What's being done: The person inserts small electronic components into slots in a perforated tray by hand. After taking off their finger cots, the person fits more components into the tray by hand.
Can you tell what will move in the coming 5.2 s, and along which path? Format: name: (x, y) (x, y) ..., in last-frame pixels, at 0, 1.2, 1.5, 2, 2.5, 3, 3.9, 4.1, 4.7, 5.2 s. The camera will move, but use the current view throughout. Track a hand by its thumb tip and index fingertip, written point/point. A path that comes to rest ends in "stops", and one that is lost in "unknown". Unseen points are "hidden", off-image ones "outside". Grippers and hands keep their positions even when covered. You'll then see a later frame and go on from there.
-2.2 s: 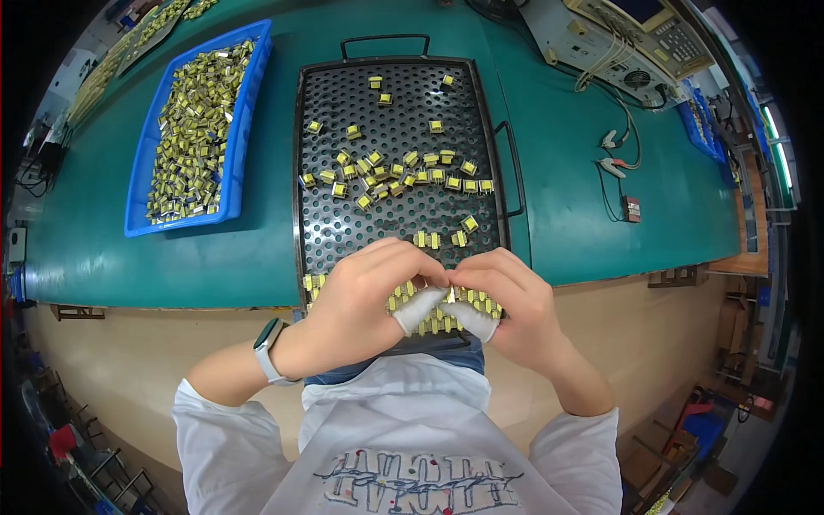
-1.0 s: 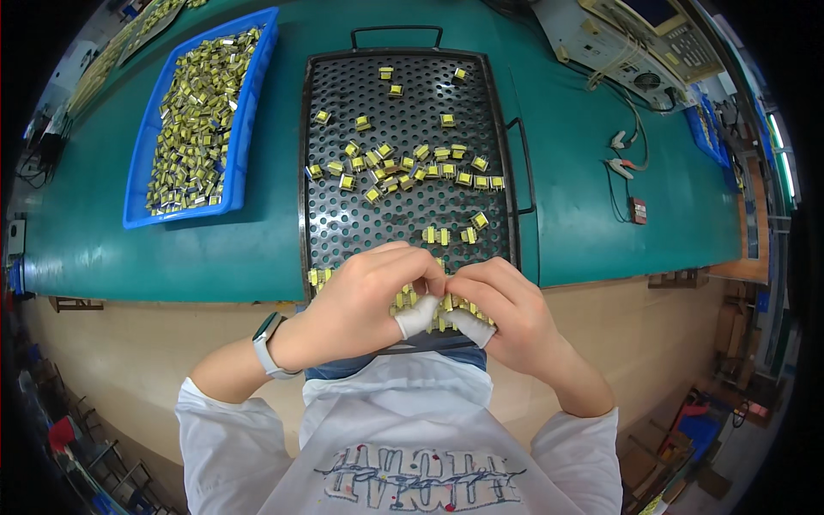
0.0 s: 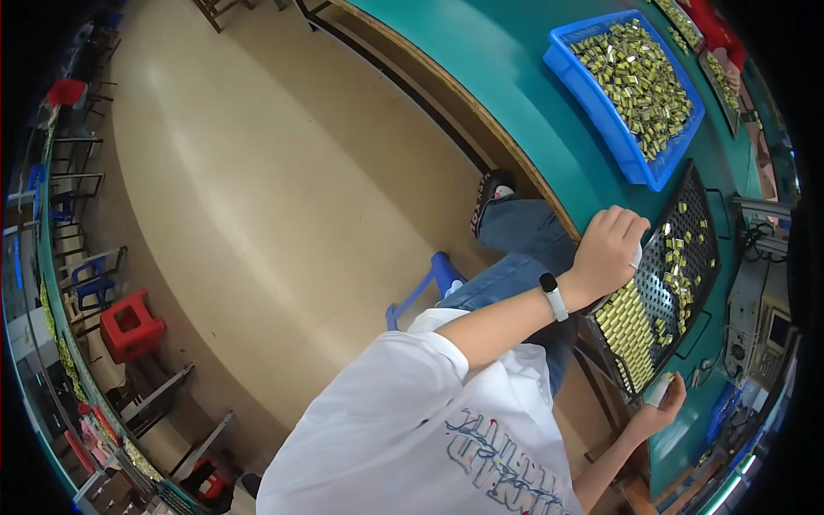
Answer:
small yellow transformer component: hidden (661, 409) (655, 412) (657, 352) (650, 338) (649, 338) (649, 338) (649, 338) (649, 340) (644, 351)
short row of yellow components: (660, 326) (660, 326) (660, 326) (660, 326) (652, 329) (655, 334) (655, 333) (654, 333) (651, 336) (647, 346)
left hand: (631, 242)/(644, 227) (615, 254)/(632, 242) (602, 236)/(617, 228) (660, 312)/(663, 307) (647, 321)/(649, 314) (649, 325)/(650, 319) (649, 325)/(651, 320) (648, 324)/(648, 320) (648, 329)/(646, 325) (642, 338)/(644, 333)
right hand: (666, 381)/(676, 373) (654, 411)/(668, 409) (649, 413)/(663, 409) (649, 359)/(663, 352) (646, 350)/(656, 332) (648, 359)/(663, 334) (648, 355)/(658, 345) (648, 354)/(658, 346) (646, 355)/(654, 336) (641, 370)/(652, 349)

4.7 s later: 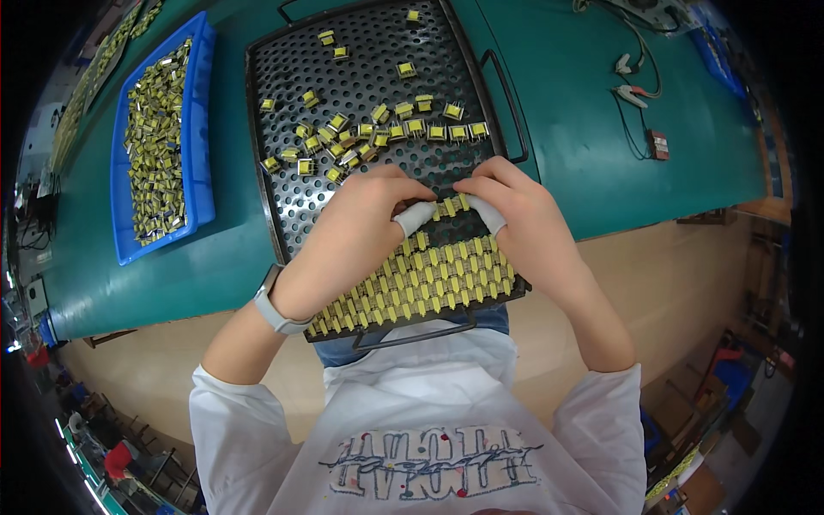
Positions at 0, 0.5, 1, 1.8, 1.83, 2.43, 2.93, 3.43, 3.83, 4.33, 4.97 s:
small yellow transformer component: (462, 202) (475, 216) (475, 226) hidden hidden hidden hidden hidden hidden hidden hidden
short row of yellow components: (444, 207) (458, 219) (459, 226) (476, 228) (476, 228) hidden hidden hidden hidden hidden hidden
left hand: (426, 212)/(428, 203) (438, 224)/(442, 210) (434, 237)/(440, 228) (456, 245)/(486, 202) (456, 247)/(486, 202) (441, 178)/(466, 137) (428, 176)/(449, 150) (448, 180)/(453, 151) (409, 186)/(440, 169) (418, 192)/(438, 172) (410, 195)/(431, 165)
right hand: (492, 209)/(462, 189) (512, 227)/(482, 202) (507, 238)/(482, 214) (518, 247)/(500, 208) (517, 250)/(501, 209) (516, 211)/(503, 175) (505, 178)/(476, 143) (491, 156)/(475, 124) (478, 177)/(473, 161) (460, 176)/(454, 167) (466, 148)/(455, 131)

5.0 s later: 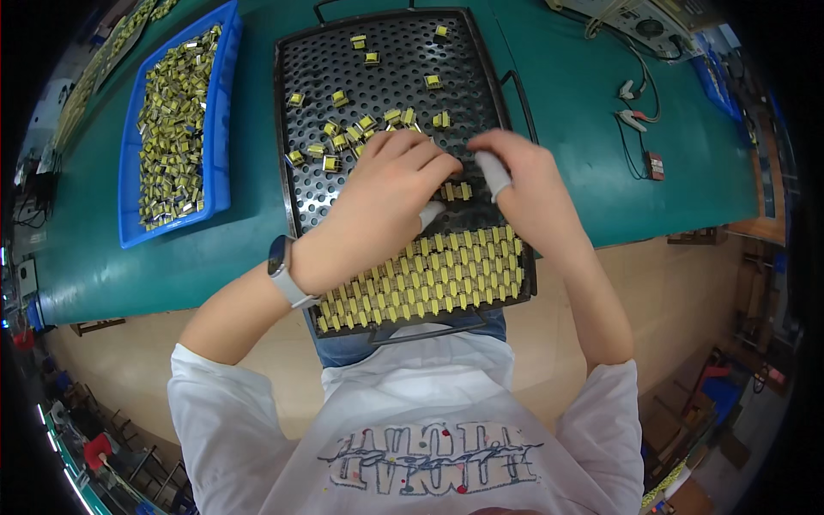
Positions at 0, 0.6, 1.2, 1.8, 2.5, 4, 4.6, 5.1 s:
small yellow transformer component: (442, 120) (479, 149) (478, 189) hidden hidden hidden hidden hidden
left hand: (427, 200)/(449, 172) (399, 192)/(423, 172) (401, 196)/(419, 176) (388, 216)/(399, 193) (391, 204)/(418, 187) (414, 203)/(441, 172) (420, 204)/(440, 176) (421, 204)/(434, 182)
right hand: (482, 159)/(473, 142) (487, 155)/(472, 132) (493, 203)/(466, 175) (458, 204)/(420, 177) (506, 194)/(486, 170) (490, 203)/(480, 179) (472, 214)/(445, 199) (463, 210)/(450, 199)

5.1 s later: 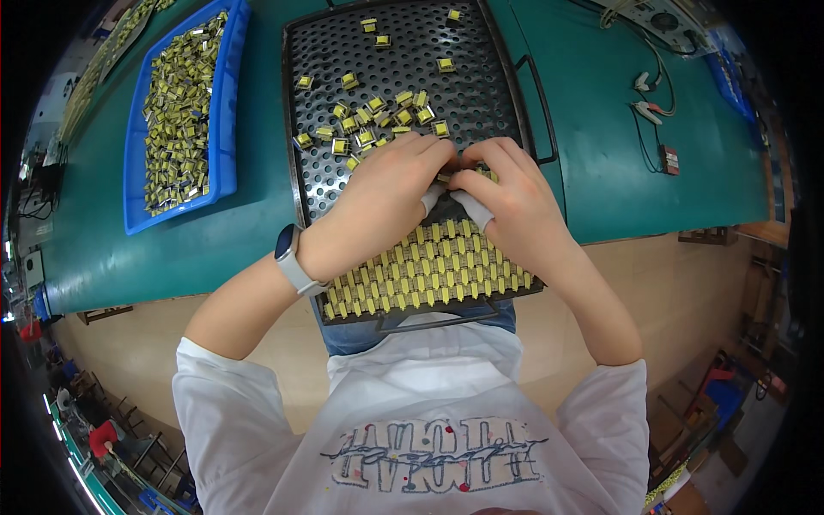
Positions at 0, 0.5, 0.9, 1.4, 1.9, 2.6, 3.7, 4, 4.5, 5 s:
row of yellow components: (476, 174) hidden hidden hidden hidden (477, 175) (487, 197) (490, 208) (491, 208) (496, 207)
left hand: (434, 190)/(448, 167) (431, 187)/(445, 166) (437, 187)/(442, 170) (436, 189)/(444, 176) (441, 192)/(442, 175) (442, 193)/(446, 166) (459, 197)/(480, 185) (462, 210)/(483, 196) (467, 205)/(475, 200) (478, 202)/(474, 198)
right hand: (477, 197)/(463, 185) (476, 194)/(462, 183) (468, 193)/(459, 184) (472, 194)/(457, 185) (467, 195)/(459, 187) (496, 187)/(491, 157) (525, 207)/(498, 182) (531, 220)/(503, 197) (530, 213)/(499, 191) (524, 206)/(509, 196)

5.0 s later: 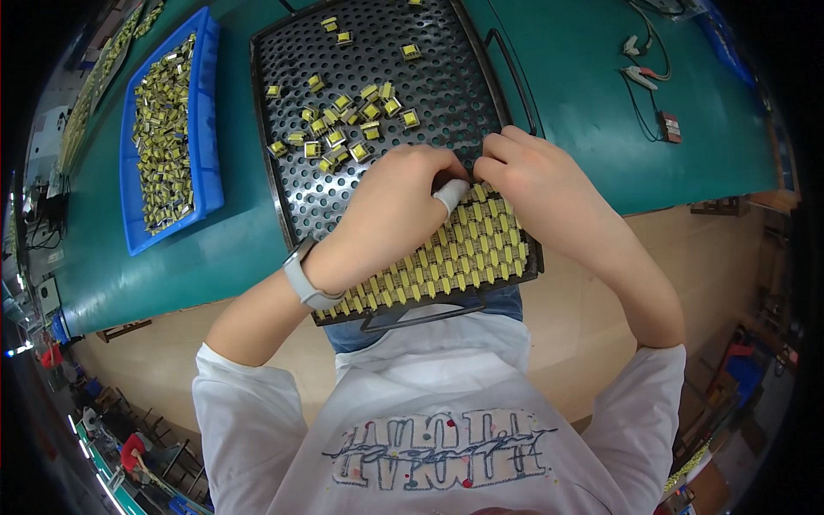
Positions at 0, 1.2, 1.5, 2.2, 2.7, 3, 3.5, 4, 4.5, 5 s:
row of yellow components: (480, 192) (490, 185) (483, 174) hidden hidden hidden hidden hidden hidden hidden
pair of white finger cots: hidden hidden hidden hidden hidden hidden hidden (422, 194) (398, 219) (538, 156)
left hand: (459, 189)/(456, 185) (469, 177)/(488, 154) (466, 164)/(483, 148) (473, 153)/(487, 134) (425, 171)/(431, 161) (427, 158)/(419, 148) (438, 165)/(429, 155) (422, 179)/(419, 175) (395, 203)/(377, 164) (345, 312)/(399, 263)
right hand: (510, 188)/(492, 179) (537, 195)/(499, 175) (517, 179)/(503, 165) (515, 158)/(501, 141) (511, 166)/(494, 152) (473, 174)/(447, 153) (474, 184)/(448, 160) (447, 224)/(437, 173) (441, 228)/(437, 206) (559, 138)/(560, 122)

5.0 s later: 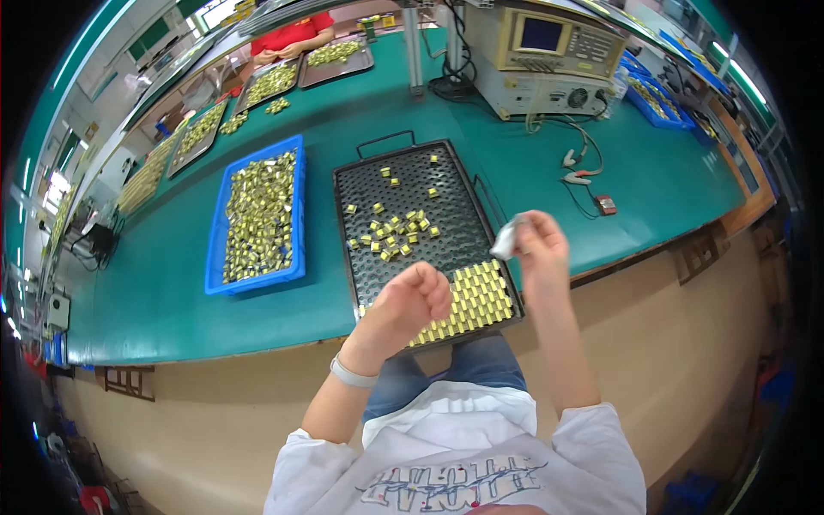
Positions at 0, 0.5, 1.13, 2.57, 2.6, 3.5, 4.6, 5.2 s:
pair of white finger cots: (507, 238) (540, 235) stops
left hand: (414, 290)/(438, 282) (316, 315)/(368, 327) (391, 267)/(390, 244) (414, 279)/(417, 264) (414, 280)/(417, 264) (400, 282)/(407, 261) (410, 287)/(411, 268) (385, 282)/(396, 260)
right hand: (517, 226)/(516, 217) (541, 223)/(545, 218) (446, 243)/(435, 210) (437, 280)/(437, 262) (437, 280)/(436, 263) (447, 250)/(434, 230) (441, 266)/(441, 260) (431, 255)/(430, 244)

